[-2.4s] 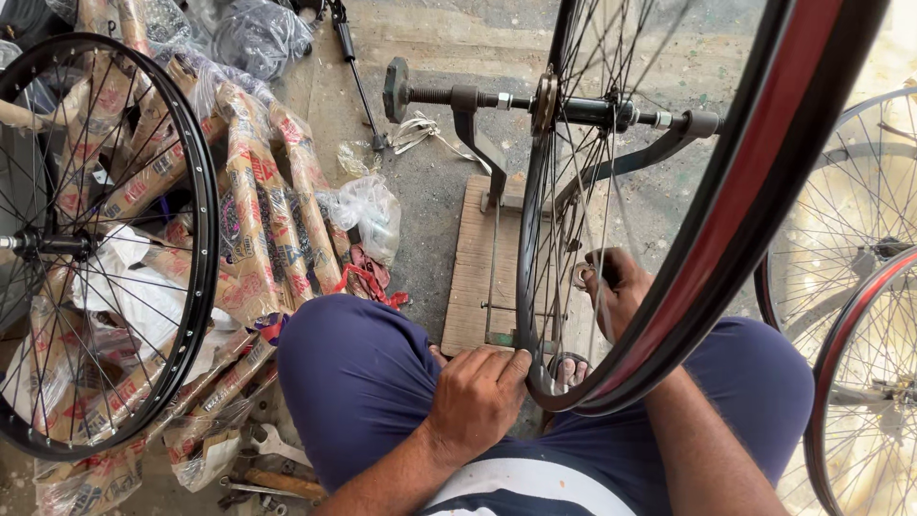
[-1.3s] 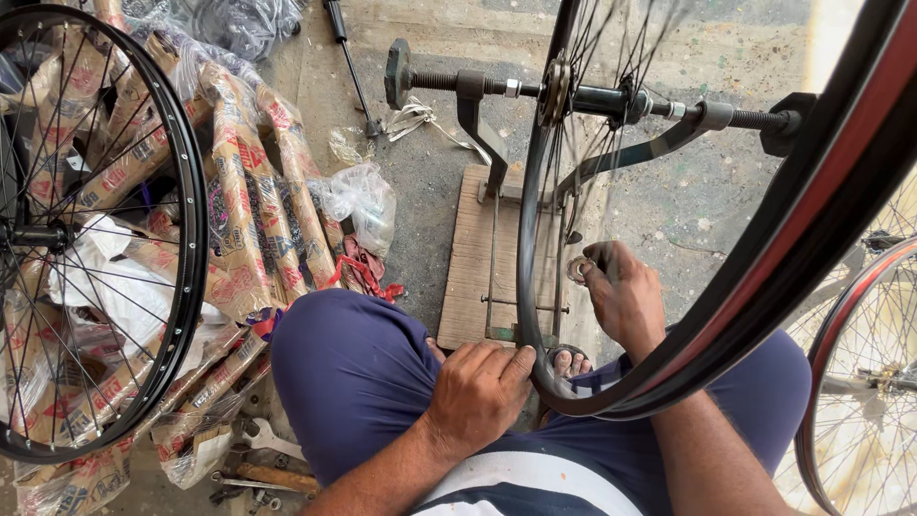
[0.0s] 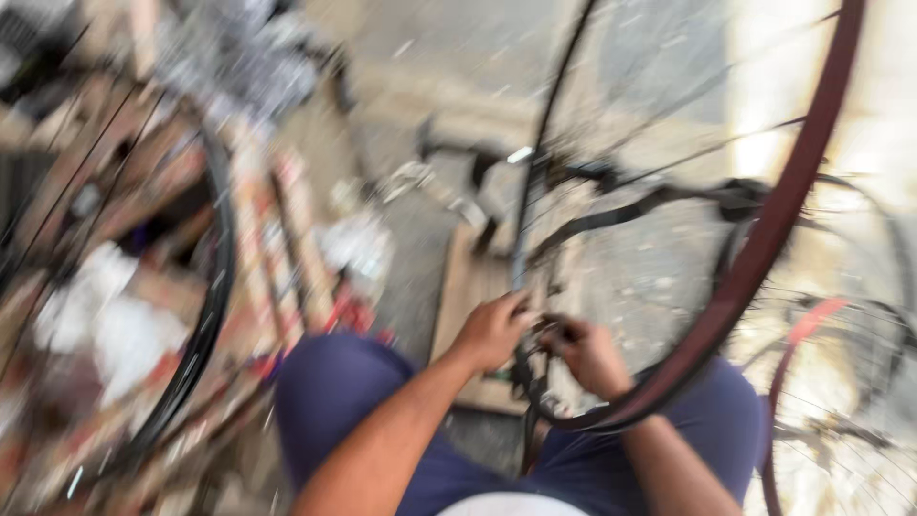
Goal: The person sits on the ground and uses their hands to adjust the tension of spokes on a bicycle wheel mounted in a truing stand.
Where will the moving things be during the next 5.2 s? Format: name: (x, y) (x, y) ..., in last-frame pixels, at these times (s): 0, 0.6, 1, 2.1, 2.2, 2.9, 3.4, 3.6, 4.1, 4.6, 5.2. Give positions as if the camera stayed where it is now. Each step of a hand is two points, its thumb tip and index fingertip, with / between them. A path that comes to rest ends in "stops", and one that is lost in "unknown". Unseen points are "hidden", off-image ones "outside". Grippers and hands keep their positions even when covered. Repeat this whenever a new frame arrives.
black bicycle wheel with red rim tape and sprocket: (602, 175) (571, 171) (586, 173) (606, 172) (606, 171) (598, 174) (605, 170) (617, 166) (617, 167) (620, 165) (595, 163)
small round metal spoke wrench: hidden (518, 327) (533, 352) (533, 315) (533, 327) (555, 366) (555, 351) (550, 345) (560, 357) (570, 369) (537, 357)
left hand: (528, 314)/(529, 290) (521, 310)/(516, 307) (536, 362)/(539, 348) (545, 328)/(546, 314) (546, 339)/(540, 320) (558, 384)/(574, 360) (577, 362)/(549, 340) (572, 352)/(543, 346) (581, 327)/(559, 288) (560, 306)/(541, 269) (538, 296)/(520, 260)
right hand: (546, 337)/(544, 319) (513, 341)/(518, 322) (542, 394)/(542, 382) (592, 421)/(588, 409) (594, 422)/(593, 407) (618, 419)/(618, 398) (597, 427)/(596, 405) (593, 381)/(590, 365) (554, 354)/(556, 337) (571, 374)/(558, 352) (546, 362)/(541, 342)

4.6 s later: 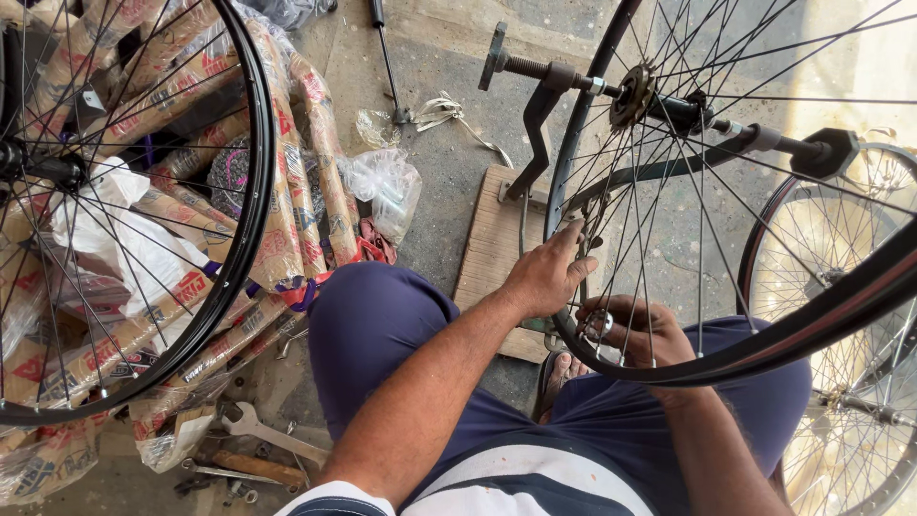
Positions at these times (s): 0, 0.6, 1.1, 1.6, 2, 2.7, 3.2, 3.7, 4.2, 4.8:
black bicycle wheel with red rim tape and sprocket: (679, 113) (650, 109) (648, 111) (658, 109) (660, 113) (683, 113) (640, 117) (647, 118) (646, 119) (654, 116)
small round metal spoke wrench: (599, 324) (565, 311) (562, 313) (567, 310) (613, 335) (606, 290) (603, 265) (604, 267) (601, 269) (596, 270)
left hand: (593, 261)/(574, 222) (571, 249)/(553, 210) (571, 252)/(553, 213) (580, 253)/(560, 214) (607, 273)/(582, 248) (614, 298)/(608, 284) (543, 359)/(544, 333) (546, 374)/(555, 342) (548, 365)/(554, 343) (565, 385)/(567, 353)
right hand: (601, 329)/(587, 306) (576, 315)/(569, 296) (558, 310)/(549, 291) (556, 306)/(576, 300) (649, 334)/(609, 304) (564, 293)/(558, 272) (613, 261)/(610, 252) (612, 263)/(609, 257) (612, 266)/(609, 258) (607, 273)/(610, 265)

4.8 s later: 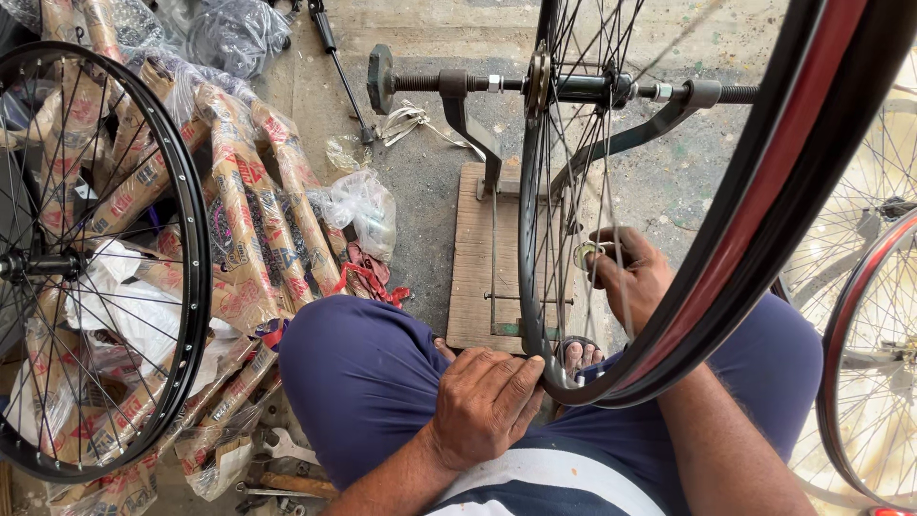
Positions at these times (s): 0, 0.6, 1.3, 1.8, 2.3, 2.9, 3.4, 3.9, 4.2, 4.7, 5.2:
black bicycle wheel with red rim tape and sprocket: (593, 89) (633, 76) (648, 68) (630, 75) (627, 75) (642, 73) (642, 71) (640, 68) (645, 67) (623, 79) (602, 88)
small round metal spoke wrench: (587, 255) (567, 286) (581, 294) (580, 296) (578, 303) (582, 301) (581, 291) (580, 294) (568, 286) (577, 279) (551, 288)
left hand: (546, 389)/(542, 358) (562, 256)/(567, 249) (593, 308)/(577, 288) (602, 316)/(587, 292) (608, 318)/(563, 296) (562, 245)/(574, 235) (586, 269)/(586, 261) (590, 313)/(572, 287) (580, 304)/(561, 277) (579, 262)/(564, 220) (560, 265)/(551, 232)
right hand: (597, 257)/(603, 246) (568, 284)/(564, 268) (590, 318)/(598, 290) (589, 356)/(593, 350) (583, 373)/(585, 344) (586, 310)/(593, 294) (584, 294)/(589, 271) (601, 302)/(596, 286) (575, 287)/(579, 275) (577, 274)/(577, 261) (539, 291)/(541, 286)

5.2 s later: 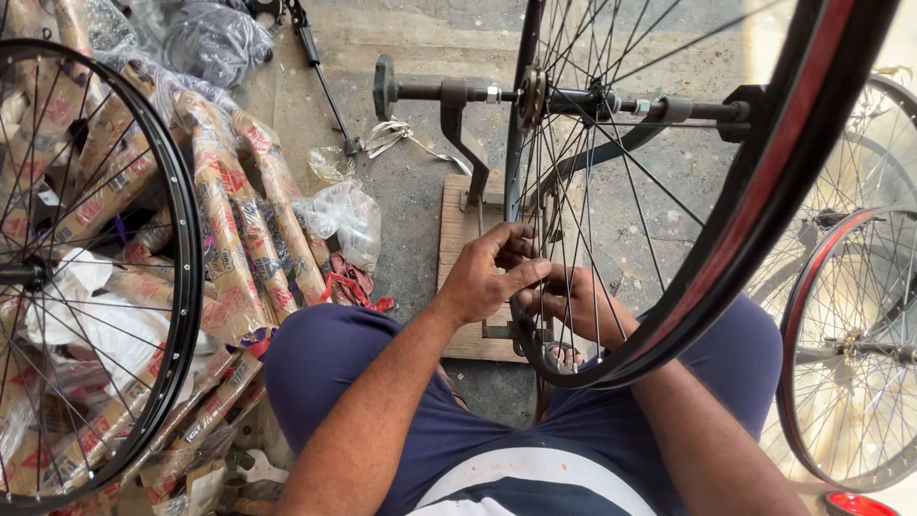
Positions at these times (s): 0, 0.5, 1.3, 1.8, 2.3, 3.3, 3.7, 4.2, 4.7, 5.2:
black bicycle wheel with red rim tape and sprocket: (582, 105) (589, 100) (584, 101) (570, 104) (572, 102) (592, 93) (605, 89) (605, 90) (591, 93) (566, 105)
small round metal spoke wrench: (534, 294) (576, 343) (552, 265) (522, 308) (520, 305) (532, 292) (546, 292) (544, 294) (534, 293) (518, 292)
left hand: (547, 269)/(535, 239) (578, 257)/(571, 240) (548, 261)/(526, 220) (533, 259)/(518, 220) (530, 252)/(513, 216) (545, 243)/(526, 204) (552, 243)/(533, 205) (554, 246)/(534, 208) (543, 248)/(528, 207) (529, 245)/(510, 211)
right hand: (524, 297)/(524, 293) (595, 340)/(559, 325) (553, 276)/(550, 260) (527, 306)/(514, 288) (513, 310)/(512, 295) (526, 305)/(541, 293) (555, 297)/(540, 276) (546, 296)/(542, 282) (520, 302)/(529, 285) (518, 300)/(524, 284)

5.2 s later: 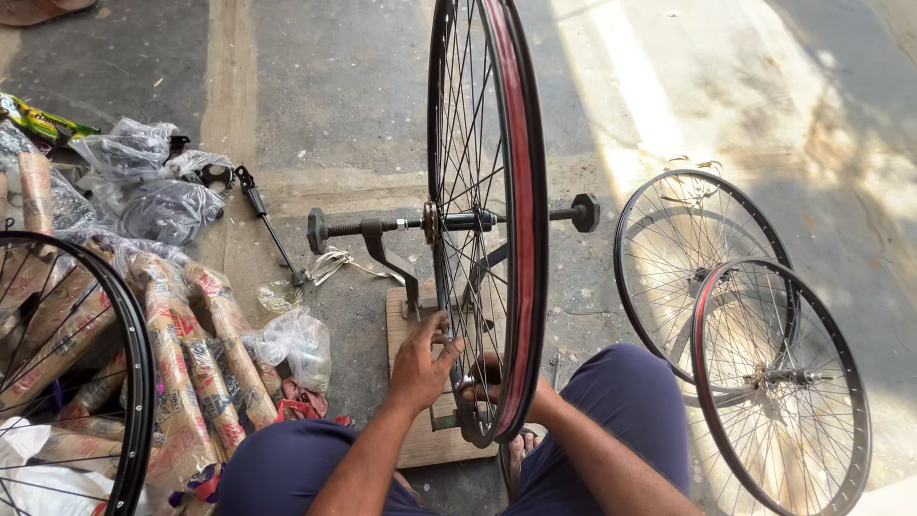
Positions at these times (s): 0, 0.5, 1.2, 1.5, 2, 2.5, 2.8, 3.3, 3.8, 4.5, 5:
small round metal spoke wrench: (467, 386) (496, 339) (503, 327) stops
left hand: (465, 338)/(445, 312) (510, 442)/(494, 430) (478, 464)/(472, 431) (481, 469)/(471, 434) (478, 271)/(454, 212) (435, 381)/(447, 393) (443, 402)/(439, 391) (436, 399)/(442, 405) (435, 397)/(443, 398) (475, 450)/(470, 426) (482, 456)/(472, 428)
right hand: (467, 392)/(472, 377) (501, 338)/(508, 341) (502, 327)/(511, 318) (503, 328)/(506, 318) (504, 322)/(511, 311) (509, 325)/(510, 314) (506, 323)/(506, 314) (503, 326)/(504, 316) (501, 324)/(504, 316) (511, 323)/(502, 310) (499, 327)/(502, 313)

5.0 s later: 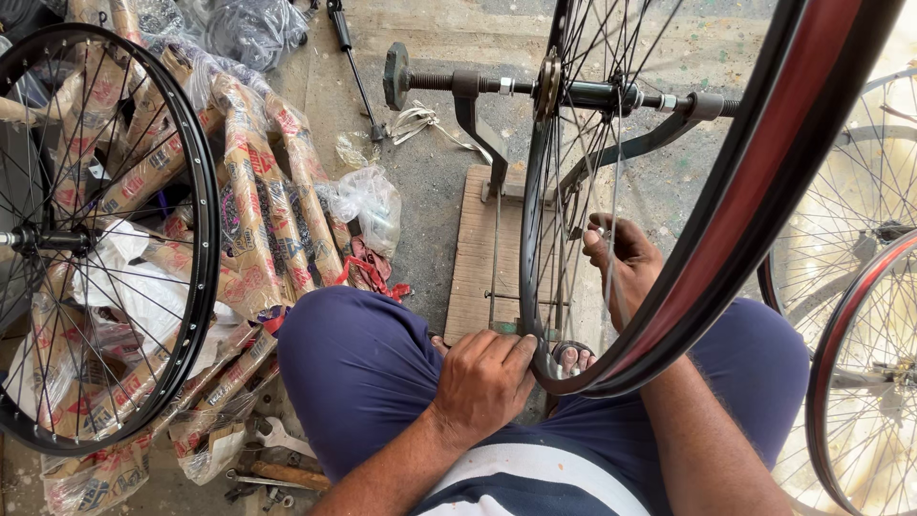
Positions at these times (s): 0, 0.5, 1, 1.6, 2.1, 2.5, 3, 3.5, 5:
black bicycle wheel with red rim tape and sprocket: (599, 96) (598, 96) (599, 95) (643, 82) (656, 77) (649, 78) (621, 92) (623, 88) (644, 82)
small round metal spoke wrench: (598, 234) (602, 232) (601, 235) (569, 295) (571, 290) (574, 294) (586, 342) (547, 278) (576, 310)
left hand: (534, 367)/(530, 338) (549, 399)/(539, 358) (535, 369)/(529, 341) (573, 267)/(574, 244) (586, 289)/(585, 270) (600, 318)/(576, 285) (576, 341)/(608, 335) (568, 291)/(561, 268) (578, 274)/(562, 291)
right hand: (590, 239)/(598, 222) (594, 235)/(602, 223) (590, 236)/(600, 220) (570, 298)/(563, 280) (574, 310)/(578, 292) (584, 347)/(598, 323) (614, 382)/(609, 371) (608, 375)/(607, 359) (576, 326)/(583, 311)

